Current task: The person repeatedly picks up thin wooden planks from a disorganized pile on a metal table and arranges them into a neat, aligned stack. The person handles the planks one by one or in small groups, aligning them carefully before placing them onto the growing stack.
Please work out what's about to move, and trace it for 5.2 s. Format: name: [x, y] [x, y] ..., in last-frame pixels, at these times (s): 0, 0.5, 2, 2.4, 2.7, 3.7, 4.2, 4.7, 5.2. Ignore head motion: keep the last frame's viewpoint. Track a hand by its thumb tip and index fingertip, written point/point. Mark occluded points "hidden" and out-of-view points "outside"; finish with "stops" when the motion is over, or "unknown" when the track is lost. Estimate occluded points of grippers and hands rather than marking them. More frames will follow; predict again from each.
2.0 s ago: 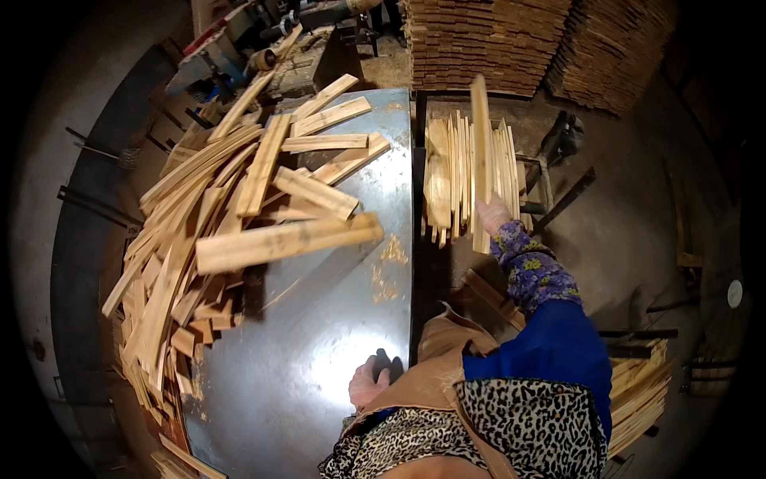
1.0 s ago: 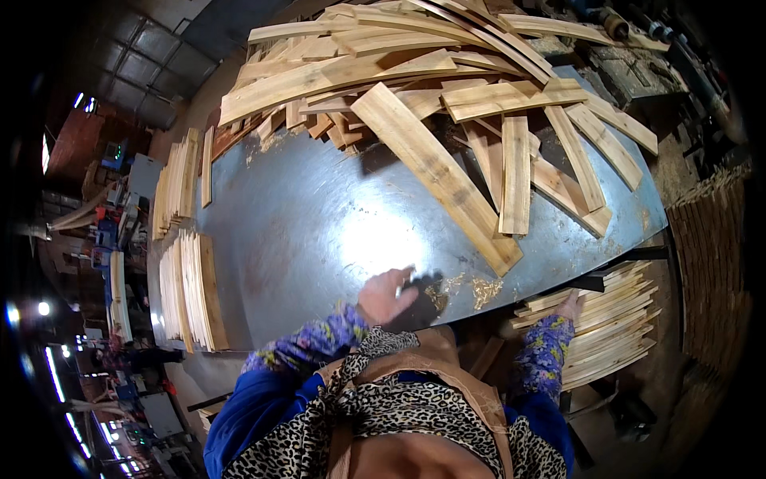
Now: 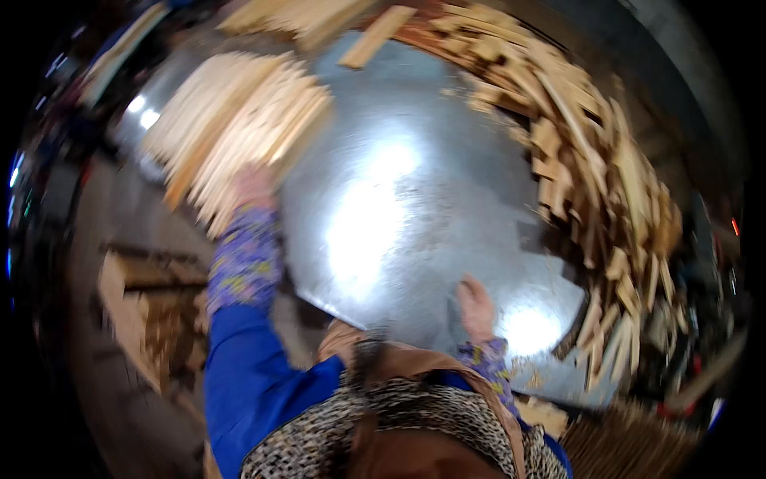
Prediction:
wide knotted wooden plank: [285, 146] [279, 162] [279, 162] [279, 162] [279, 162] hidden hidden hidden hidden
wide pale wooden plank: hidden [570, 133] [506, 217] [480, 194] [443, 157] [302, 159] [323, 117] [323, 117] hidden
pair of tan wooden planks: hidden [545, 106] [545, 106] [376, 221] [371, 176] [292, 145] [299, 117] [299, 117] hidden
yellowish wooden plank: hidden hidden hidden hidden hidden [452, 110] [446, 111] [443, 132] [371, 159]
pair of light wooden planks: hidden hidden hidden hidden hidden [482, 144] [482, 144] [480, 151] [458, 179]
left hand: [270, 183]/[267, 167] [408, 148]/[398, 129] [354, 168]/[357, 167] [445, 177]/[433, 159] [339, 198]/[323, 193] [283, 194]/[287, 167] [396, 143]/[400, 121] [406, 156]/[403, 145] [330, 211]/[321, 203]
right hand: [462, 288]/[467, 277] [541, 188]/[554, 193] [538, 244]/[525, 244] [489, 187]/[486, 189] [450, 138]/[445, 143] [405, 217]/[420, 199] [473, 179]/[500, 182] [482, 192]/[505, 185] [471, 256]/[504, 222]

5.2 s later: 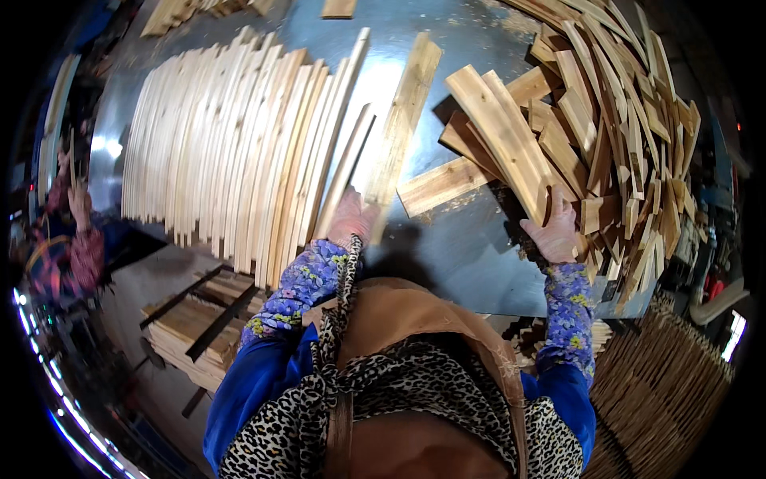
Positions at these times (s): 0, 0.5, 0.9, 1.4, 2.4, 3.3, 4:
yellowish wooden plank: [401, 132] [378, 145] [353, 140] hidden hidden hidden hidden
pair of light wooden planks: [507, 144] [475, 170] [361, 154] [357, 170] hidden hidden hidden
wide grained wooden plank: hidden hidden hidden hidden [290, 160] [222, 146] [219, 144]
bundle of aligned wooden planks: [287, 162] [287, 162] [303, 161] [319, 174] [319, 154] stops
left hand: [374, 203]/[357, 193] [363, 228]/[346, 213] [337, 228]/[316, 201] [318, 81]/[319, 64] [237, 80]/[237, 13] [201, 182]/[205, 185] [186, 199]/[192, 204]
right hand: [530, 221]/[558, 184] [484, 212]/[499, 194] [350, 185]/[378, 159] [340, 73]/[364, 59] outside/[170, 2] [463, 180]/[473, 164] [533, 208]/[539, 176]

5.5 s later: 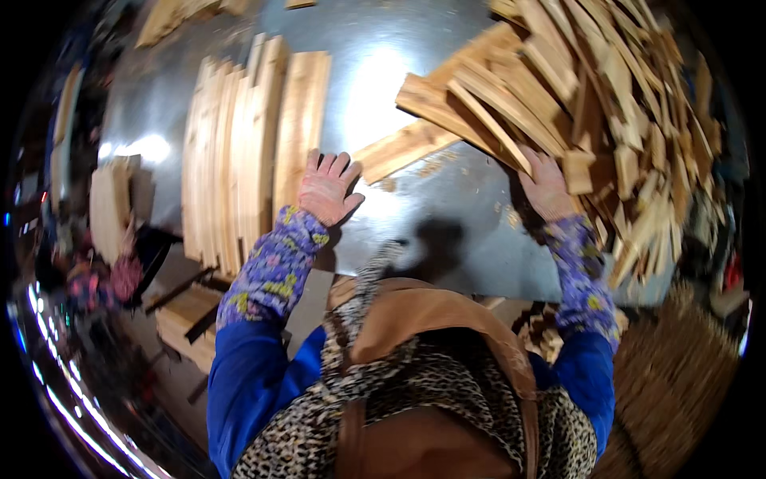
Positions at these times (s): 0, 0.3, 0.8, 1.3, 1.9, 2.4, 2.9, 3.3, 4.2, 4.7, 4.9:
wide tan wooden plank: [467, 122] [423, 139] [332, 150] [326, 158] hidden hidden hidden hidden hidden hidden hidden
bundle of aligned wooden planks: [245, 156] [240, 157] [254, 161] [273, 164] [199, 66] [269, 165] [223, 156] [210, 146] [207, 142] [199, 145] [199, 145]
left hand: [355, 197]/[349, 167] [298, 199]/[300, 175] [201, 159]/[194, 154] [218, 156]/[218, 140] [107, 99]/[102, 79] [234, 216]/[229, 196] [182, 177]/[186, 168] [235, 197]/[212, 165] [166, 175]/[170, 169] [252, 104]/[247, 88] [468, 119]/[479, 80]
right hand: [520, 174]/[521, 147] [416, 141]/[415, 125] [327, 126]/[324, 137] [300, 118]/[327, 108] [168, 37]/outside [324, 199]/[334, 170] [246, 192]/[272, 168] [245, 97]/[273, 61] [222, 158]/[257, 157] [480, 179]/[475, 185] [506, 182]/[495, 180]

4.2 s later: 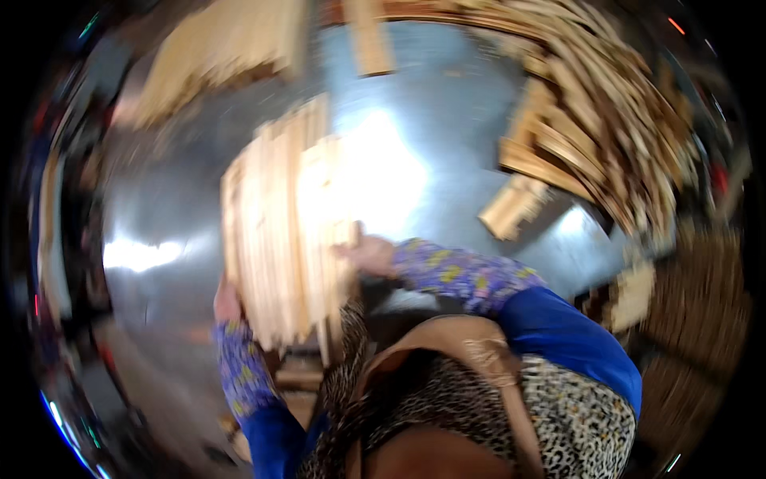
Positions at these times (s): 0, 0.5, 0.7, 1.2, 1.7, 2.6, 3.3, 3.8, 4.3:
small bunch of wooden planks: hidden [569, 168] [569, 170] [569, 183] [476, 212] [361, 252] stops
orange-brown wooden plank: hidden [514, 208] [514, 208] [484, 245] [451, 282] hidden [378, 229] stops
bunch of wide tan planks: hidden [540, 191] [540, 191] [540, 191] [540, 191] [540, 191] [492, 230] [450, 220] [473, 225]
left hand: [229, 274]/[226, 265] [381, 179]/[362, 160] [559, 173]/[560, 142] [574, 208]/[570, 166] [482, 305]/[467, 267] [456, 276]/[435, 239] [464, 239]/[441, 255] [431, 247]/[450, 249] [465, 299]/[441, 273]
right hand: [336, 244]/[359, 238] [561, 215]/[556, 221] [573, 211]/[565, 212] [572, 200]/[559, 191] [448, 281]/[444, 281] [406, 267]/[406, 266] [517, 238]/[511, 230] [469, 230]/[454, 235] [472, 243]/[484, 225]

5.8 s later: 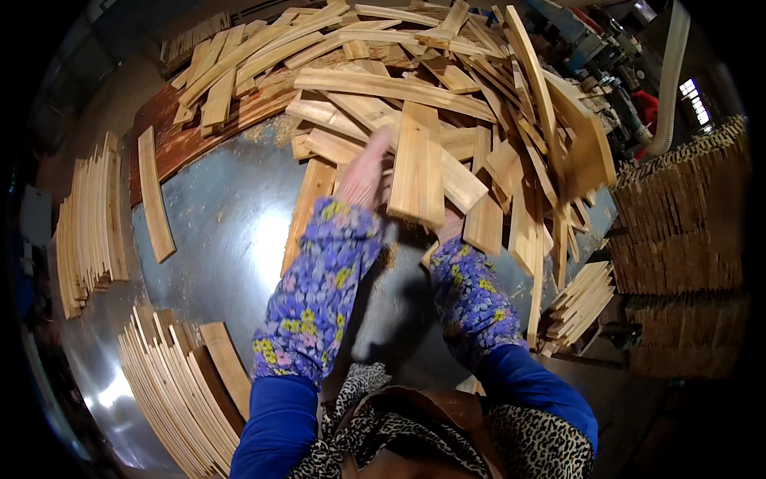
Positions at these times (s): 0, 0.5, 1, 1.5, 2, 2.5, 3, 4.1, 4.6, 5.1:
orange-brown wooden plank: [227, 365] [227, 365] [227, 365] [253, 378] hidden hidden hidden hidden hidden hidden
bunch of light wooden planks: [418, 162] [350, 245] [275, 344] [263, 359] [208, 374] [231, 386] stops
long brownish wooden plank: hidden [436, 243] [436, 243] [436, 243] [436, 243] [436, 243] [437, 256] [236, 437] [249, 359] [262, 364]
wide yellowish wooden plank: hidden hidden hidden hidden hidden [527, 279] [527, 279] [339, 434] [280, 377] [268, 357]
bunch of long pale planks: hidden hidden hidden hidden [551, 296] [551, 296] [522, 270] [385, 428] [330, 349] [319, 360]
left hand: [384, 142]/[392, 157] [337, 270]/[325, 233] [320, 391]/[317, 382] [297, 439]/[283, 426] [255, 431]/[223, 415] [289, 379]/[261, 359] [439, 278]/[432, 265] outside/[274, 457] [304, 427]/[275, 411] [314, 420]/[284, 408]
right hand: [438, 181]/[428, 175] [381, 218]/[352, 221] [282, 376]/[295, 343] [285, 398]/[283, 365] [275, 457]/[259, 438] [578, 283]/[578, 264] [546, 248]/[519, 246] [393, 461]/[367, 416] [330, 348]/[338, 318] [321, 367]/[331, 323]

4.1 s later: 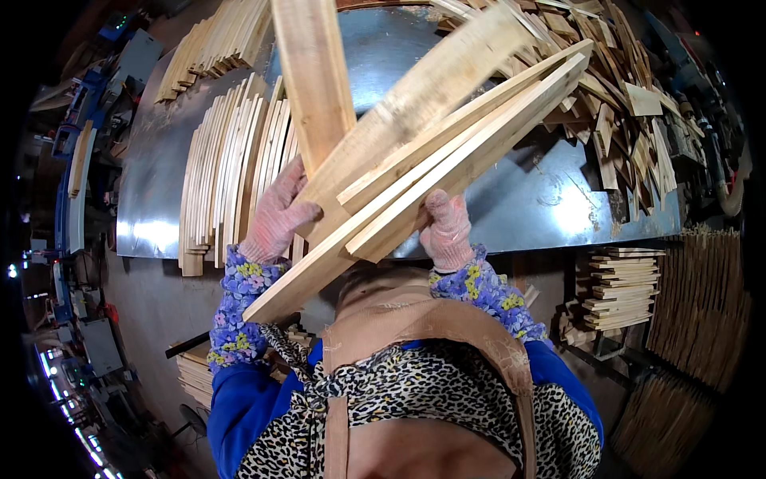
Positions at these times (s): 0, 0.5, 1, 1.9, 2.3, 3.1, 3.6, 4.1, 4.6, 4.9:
long brownish wooden plank: [317, 90] [343, 112] [340, 148] [308, 167] hidden hidden hidden hidden hidden hidden
wide yellowish wooden plank: [413, 108] [360, 136] [351, 140] [317, 155] hidden hidden hidden hidden hidden hidden
bunch of long pale planks: [443, 162] [415, 133] [405, 128] [359, 156] [312, 152] [304, 137] [279, 145] [279, 145] hidden hidden
flat yellowish wooden plank: hidden hidden [384, 110] [382, 91] [370, 78] [311, 119] [297, 130] [297, 130] hidden hidden
thin wooden plank: hidden hidden hidden hidden hidden hidden [296, 94] [192, 177] hidden hidden
long pale wooden plank: hidden hidden hidden hidden hidden hidden hidden hidden [484, 25] [494, 41]
left hand: [322, 211]/[318, 153] [344, 200]/[329, 173] [351, 217]/[330, 201] [320, 251]/[309, 240] [323, 221]/[300, 191] [309, 165]/[309, 157] [276, 117]/[282, 101] [217, 186]/[195, 180] [458, 42]/[455, 16] [483, 51]/[485, 25]
right hand: [431, 198]/[427, 163] [417, 129]/[431, 121] [402, 135]/[425, 117] [343, 175]/[375, 149] [353, 158]/[375, 124] [326, 65]/[343, 56] [353, 82]/[362, 92] [357, 162]/[366, 153] [479, 101]/[496, 93] [575, 182]/[579, 186]

